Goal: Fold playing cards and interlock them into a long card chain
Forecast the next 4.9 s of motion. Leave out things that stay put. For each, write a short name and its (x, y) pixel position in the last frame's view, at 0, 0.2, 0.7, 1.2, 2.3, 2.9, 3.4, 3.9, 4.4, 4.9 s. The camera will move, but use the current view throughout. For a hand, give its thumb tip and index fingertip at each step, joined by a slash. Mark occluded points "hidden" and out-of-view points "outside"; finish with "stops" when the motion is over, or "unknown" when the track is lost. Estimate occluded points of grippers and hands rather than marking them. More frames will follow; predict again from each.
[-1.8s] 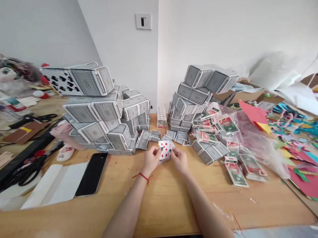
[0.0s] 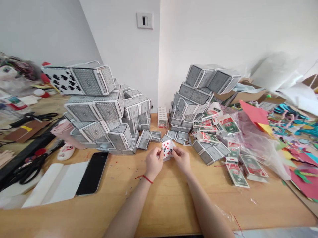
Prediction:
red diamonds playing card: (167, 149) (169, 149) (168, 149) (165, 149) (164, 156) (165, 154) (165, 155) (164, 158) (164, 161) (164, 157)
left hand: (163, 152)/(163, 155) (168, 155)/(167, 159) (166, 154)/(165, 158) (161, 150)/(161, 153) (166, 151)/(165, 149) (161, 150)/(161, 148) (161, 151)/(162, 147) (160, 152)/(161, 151) (160, 152)/(162, 152) (165, 152)/(165, 148)
right hand: (172, 151)/(169, 149) (173, 151)/(172, 149) (173, 151)/(171, 148) (172, 150)/(169, 150) (165, 154)/(166, 157) (170, 151)/(170, 149) (171, 150)/(170, 149) (170, 153)/(169, 151) (169, 152)/(168, 158) (168, 152)/(164, 156)

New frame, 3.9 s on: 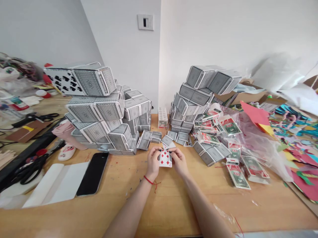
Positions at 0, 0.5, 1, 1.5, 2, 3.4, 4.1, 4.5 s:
left hand: (160, 152)/(161, 151) (160, 153)/(162, 153) (165, 152)/(165, 149) (163, 151)/(163, 152) (167, 154)/(163, 145) (159, 150)/(162, 150) (159, 154)/(162, 152) (159, 154)/(162, 155)
right hand: (171, 153)/(169, 152) (170, 152)/(169, 159) (168, 152)/(164, 156) (166, 155)/(161, 154) (173, 150)/(170, 150) (170, 152)/(167, 148) (168, 153)/(167, 151) (169, 154)/(168, 154)

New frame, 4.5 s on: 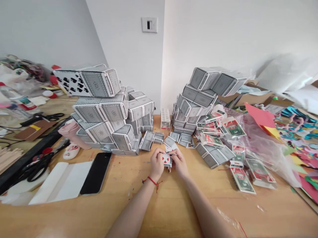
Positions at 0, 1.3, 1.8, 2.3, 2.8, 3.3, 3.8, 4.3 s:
left hand: (161, 155)/(164, 156) (167, 152)/(168, 151) (165, 151)/(168, 151) (165, 153)/(167, 152) (165, 152)/(167, 149) (167, 156)/(171, 154) (166, 154)/(168, 151) (164, 154)/(167, 155)

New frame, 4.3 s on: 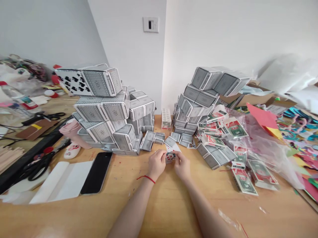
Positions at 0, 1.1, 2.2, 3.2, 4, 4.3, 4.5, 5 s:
left hand: (165, 155)/(168, 155) (166, 153)/(168, 152) (166, 155)/(169, 155) (167, 155)/(170, 152) (165, 156)/(171, 151) (167, 154)/(168, 151) (166, 154)/(168, 154) (161, 153)/(164, 148)

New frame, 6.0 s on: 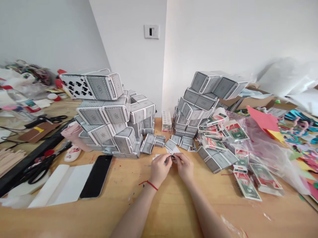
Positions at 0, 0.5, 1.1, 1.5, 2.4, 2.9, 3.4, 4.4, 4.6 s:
left hand: (169, 159)/(172, 156) (168, 158)/(170, 151) (164, 154)/(165, 152) (165, 156)/(165, 154) (166, 156)/(169, 148) (162, 155)/(163, 152) (166, 156)/(165, 153) (168, 164)/(168, 166) (168, 164)/(168, 167)
right hand: (176, 157)/(172, 156) (176, 156)/(173, 153) (176, 154)/(169, 154) (171, 157)/(169, 160) (171, 161)/(171, 160) (177, 154)/(174, 154) (180, 153)/(176, 149) (174, 156)/(171, 152) (173, 156)/(171, 153)

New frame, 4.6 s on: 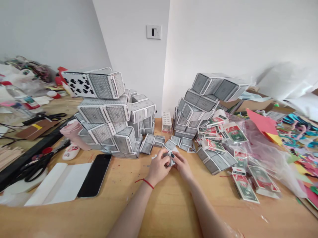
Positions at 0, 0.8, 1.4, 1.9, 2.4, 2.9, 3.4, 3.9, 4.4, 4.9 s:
left hand: (168, 165)/(168, 167) (169, 164)/(169, 168) (171, 167)/(171, 169) (171, 166)/(175, 152) (170, 166)/(175, 153) (169, 167)/(174, 152) (170, 166)/(174, 152) (169, 156)/(171, 150) (170, 159)/(171, 152) (169, 164)/(169, 150)
right hand: (173, 157)/(170, 153) (173, 158)/(170, 156) (174, 158)/(173, 157) (174, 158)/(172, 158) (174, 159)/(173, 154) (173, 160)/(172, 156) (173, 160)/(171, 152) (171, 164)/(178, 148) (172, 161)/(176, 148) (175, 160)/(176, 148)

